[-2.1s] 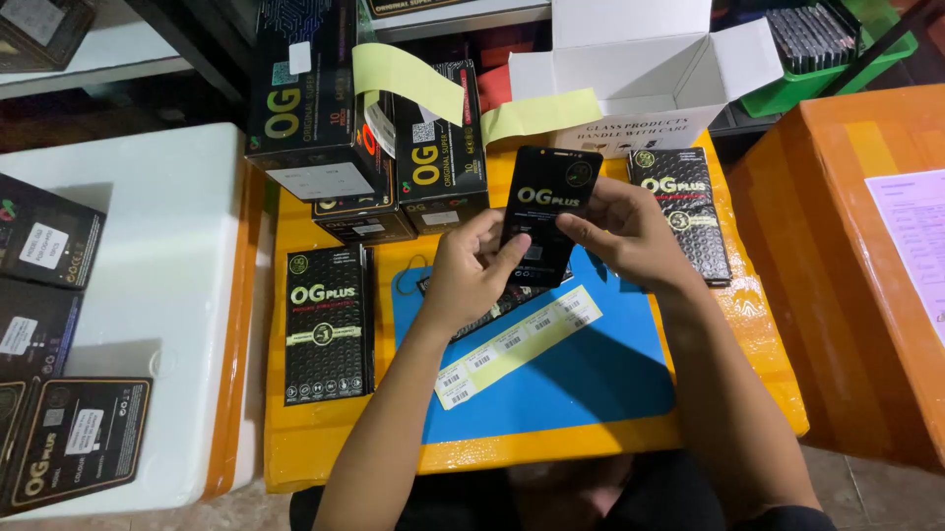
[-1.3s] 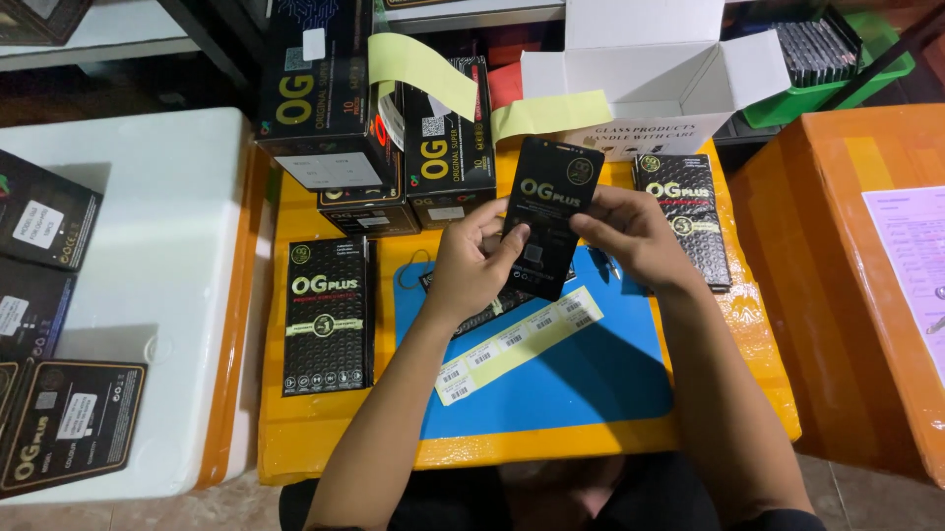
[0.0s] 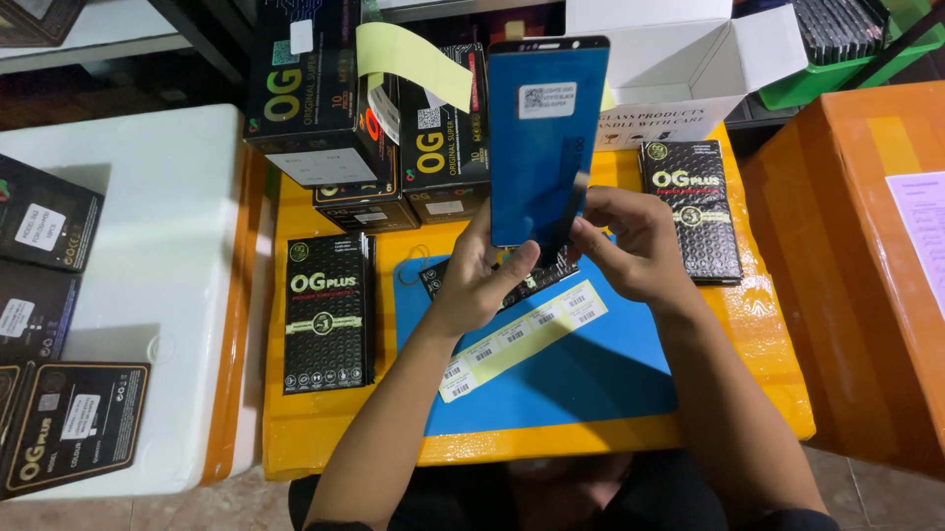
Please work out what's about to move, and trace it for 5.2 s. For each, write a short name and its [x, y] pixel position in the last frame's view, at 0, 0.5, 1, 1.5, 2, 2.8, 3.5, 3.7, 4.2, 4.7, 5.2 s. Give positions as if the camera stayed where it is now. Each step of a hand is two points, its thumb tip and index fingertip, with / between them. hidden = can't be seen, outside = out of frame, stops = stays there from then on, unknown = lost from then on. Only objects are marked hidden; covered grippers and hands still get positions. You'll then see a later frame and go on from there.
phone display panel with blue backing film: [542, 145] [562, 127] [560, 130] [553, 127] [562, 127] [624, 90] [593, 93] [563, 110] [551, 114] [547, 115] [525, 151]
left hand: [536, 245]/[534, 172] [550, 237]/[560, 254] [528, 238]/[532, 273] [553, 245]/[547, 209] [545, 254]/[542, 224] [557, 248]/[562, 222] [577, 302]/[588, 272] [566, 283]/[573, 255] [562, 285]/[568, 253] [556, 281]/[565, 251] [537, 244]/[563, 223]
right hand: [568, 226]/[554, 213] [585, 198]/[571, 182] [583, 199]/[571, 182] [553, 207]/[549, 184] [562, 210]/[560, 188] [612, 175]/[609, 152] [588, 170]/[586, 148] [568, 187]/[564, 165] [562, 191]/[555, 171] [559, 192]/[554, 170] [555, 203]/[541, 197]

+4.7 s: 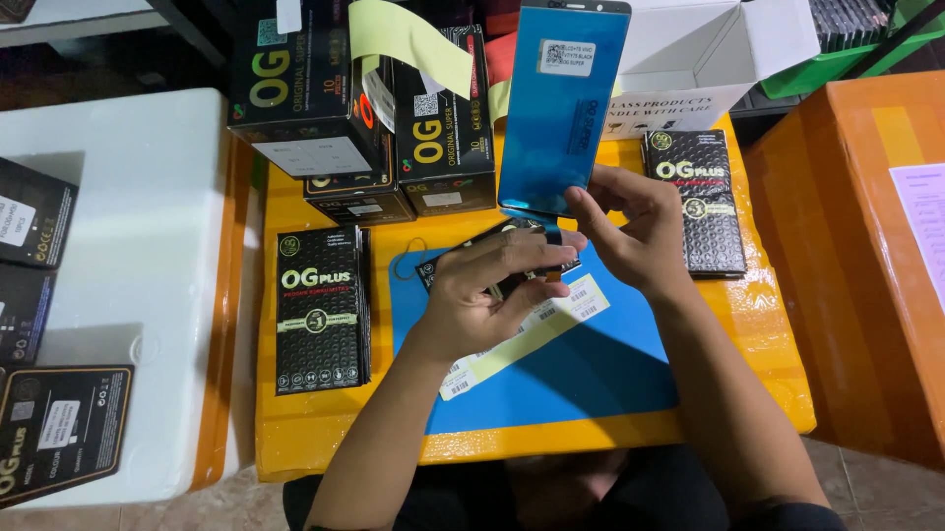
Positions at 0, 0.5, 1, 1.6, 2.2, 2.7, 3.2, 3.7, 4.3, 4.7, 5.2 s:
phone display panel with blue backing film: [560, 109] [534, 146] [520, 208] [565, 150] [508, 182] [496, 229] [516, 174] [527, 205] [582, 272] [545, 230] [546, 198]
left hand: [569, 287]/[581, 256] [546, 245]/[576, 224] [552, 254]/[560, 248] [563, 254]/[556, 235] [517, 204]/[513, 210] [478, 194]/[470, 204] [523, 221]/[505, 154] [515, 231]/[510, 173] [567, 278]/[594, 226] [543, 257]/[530, 202] [505, 220]/[484, 154]
right hand: [568, 190]/[563, 166] [563, 200]/[547, 194] [572, 229]/[553, 256] [571, 218]/[572, 198] [511, 300]/[517, 167] [502, 317]/[488, 205] [538, 240]/[541, 158] [544, 260]/[545, 174] [602, 191]/[589, 139] [537, 268]/[552, 147] [568, 270]/[570, 129]

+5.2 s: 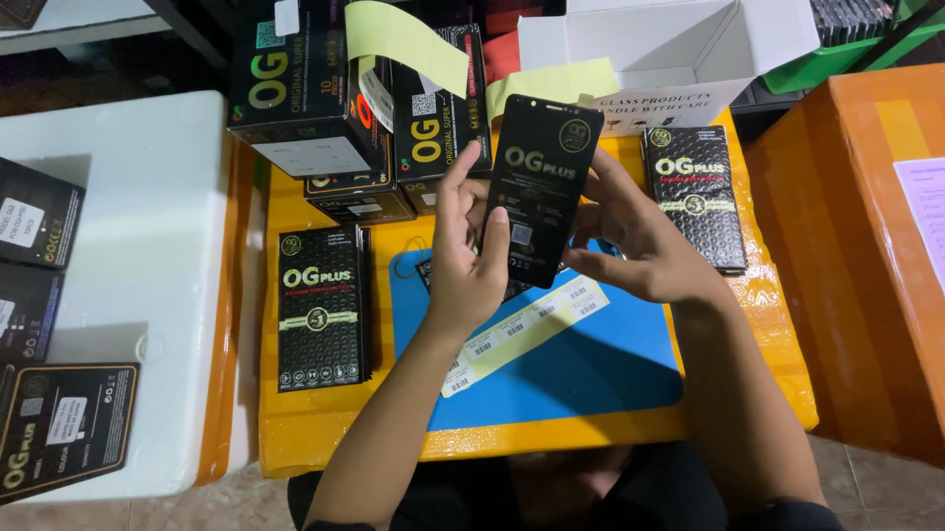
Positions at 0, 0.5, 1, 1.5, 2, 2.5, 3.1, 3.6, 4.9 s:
phone display panel with blue backing film: [537, 192] [550, 180] [524, 203] [518, 213] [569, 264] [580, 292] [517, 177] [491, 167] [492, 168]
left hand: [497, 214]/[475, 149] [510, 214]/[504, 166] [515, 207]/[502, 167] [499, 205]/[513, 180] [584, 252]/[588, 201] [591, 263]/[595, 245] [529, 206]/[505, 148] [507, 220]/[463, 149] [507, 218]/[466, 159]
right hand: [560, 264]/[560, 123] [576, 219]/[560, 168] [537, 265]/[527, 171] [531, 308]/[517, 218] [594, 334]/[585, 177] [614, 290]/[579, 237] [583, 187]/[577, 182] [511, 351]/[508, 325] [463, 382]/[465, 374]

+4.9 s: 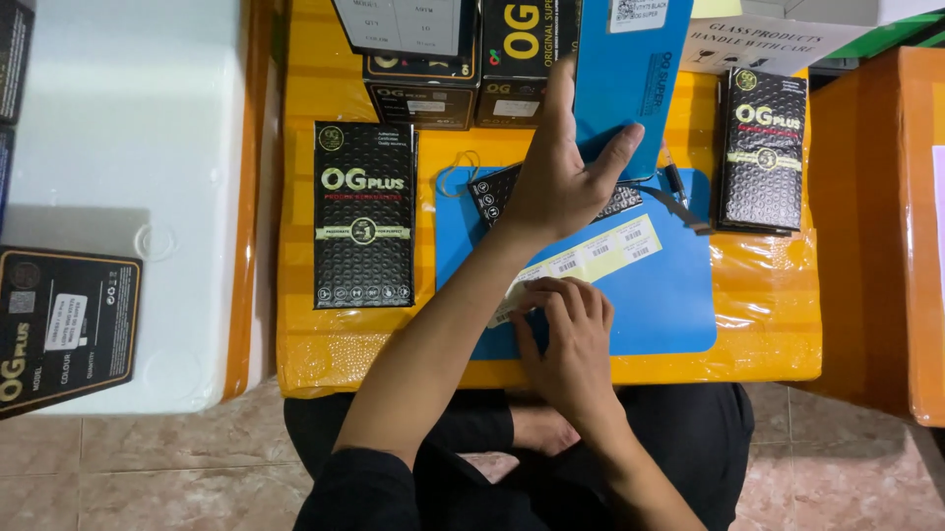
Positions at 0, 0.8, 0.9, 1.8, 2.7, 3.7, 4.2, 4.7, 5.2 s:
phone display panel with blue backing film: [629, 71] [636, 65] [646, 68] [657, 41] [704, 25] [684, 12] [682, 18] [674, 26] [687, 37]
small white barcode sticker: [514, 310] [722, 86] [710, 82] [705, 85] hidden [770, 57] [701, 72] [686, 73] [683, 82]
left hand: [635, 135]/[591, 56] [647, 128]/[603, 49] [666, 129]/[613, 46] [677, 147]/[638, 35] [683, 164]/[650, 41] [658, 139]/[632, 43] [646, 143]/[637, 53] [630, 139]/[614, 62] [640, 150]/[642, 75]
right hand: [519, 312]/[525, 303] [734, 89]/[735, 91] [716, 84]/[718, 80] [682, 131]/[681, 130] [711, 124]/[703, 147] [728, 114]/[756, 84] [667, 137]/[671, 120] [661, 143]/[668, 123] [665, 143]/[672, 136]

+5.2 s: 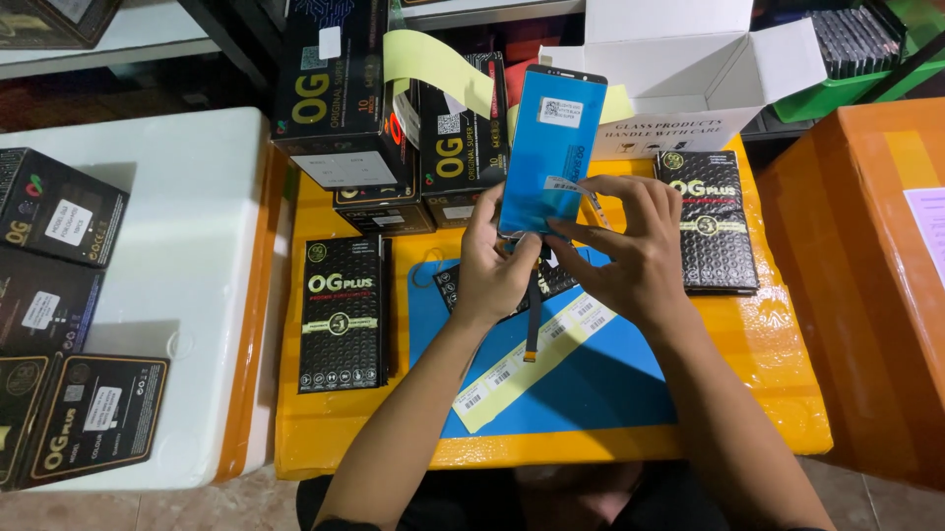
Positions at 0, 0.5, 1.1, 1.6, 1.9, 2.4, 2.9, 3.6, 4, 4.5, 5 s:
phone display panel with blue backing film: [551, 153] [568, 193] [587, 266] [552, 258] [545, 253] [542, 250] [544, 243] [546, 246] [543, 243] [511, 232] [516, 234]
small white barcode sticker: [561, 184] [604, 168] [646, 156] [623, 202] [547, 257] [548, 248] [550, 240] [558, 242] [546, 241] [511, 221] [516, 225]
black ballpoint pen: [598, 211] [598, 211] [598, 211] [598, 211] hidden hidden hidden hidden hidden [584, 213] [689, 237]
left hand: [538, 240]/[527, 183] [557, 272]/[548, 208] [578, 288]/[578, 226] [544, 219]/[557, 205] [538, 208]/[541, 192] [548, 225]/[534, 188] [536, 226]/[532, 186] [535, 231]/[524, 179] [526, 226]/[517, 175] [490, 208]/[475, 164] [495, 213]/[480, 175]
right hand: [557, 233]/[557, 228] [603, 204]/[607, 215] [652, 181]/[643, 190] [641, 194]/[668, 153] [561, 250]/[562, 218] [548, 241]/[561, 217] [553, 233]/[584, 195] [537, 247]/[561, 209] [563, 219]/[552, 203] [608, 257]/[609, 225] [639, 208]/[643, 199]

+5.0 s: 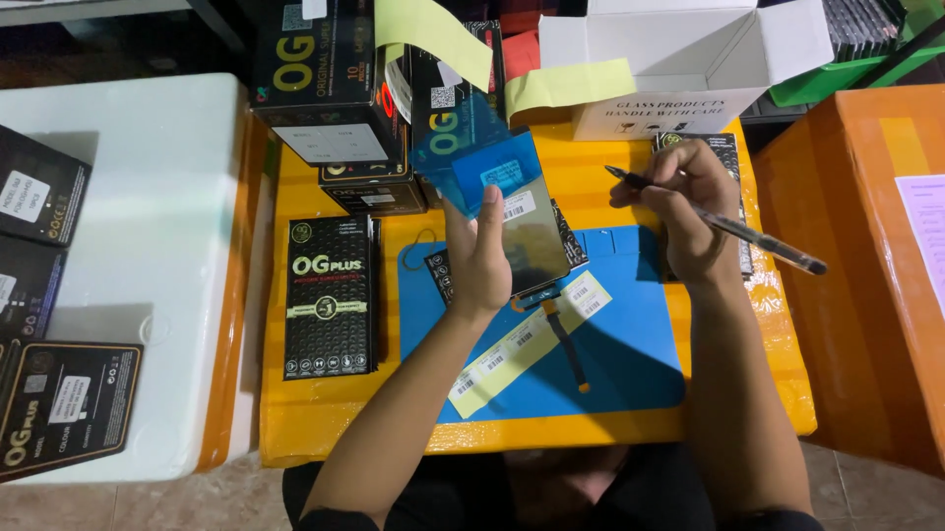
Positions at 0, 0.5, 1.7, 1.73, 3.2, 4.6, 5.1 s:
phone display panel with blue backing film: [517, 215] [552, 215] [553, 220] [553, 220] [550, 220] [533, 219] [522, 216]
small white barcode sticker: [517, 207] [552, 207] [555, 213] [554, 213] [553, 211] [530, 210] [526, 212]
black ballpoint pen: [718, 221] [673, 262] [683, 265] [683, 265] [684, 267] [607, 241] [570, 201]
left hand: [496, 193]/[479, 151] [536, 221]/[512, 178] [543, 227]/[524, 182] [542, 227]/[523, 182] [541, 229]/[526, 178] [469, 183]/[522, 151] [493, 183]/[485, 152]
right hand: [644, 190]/[649, 181] [572, 222]/[591, 210] [587, 203]/[600, 229] [587, 202]/[600, 230] [587, 195]/[597, 222] [593, 184]/[577, 210] [567, 267]/[554, 227]

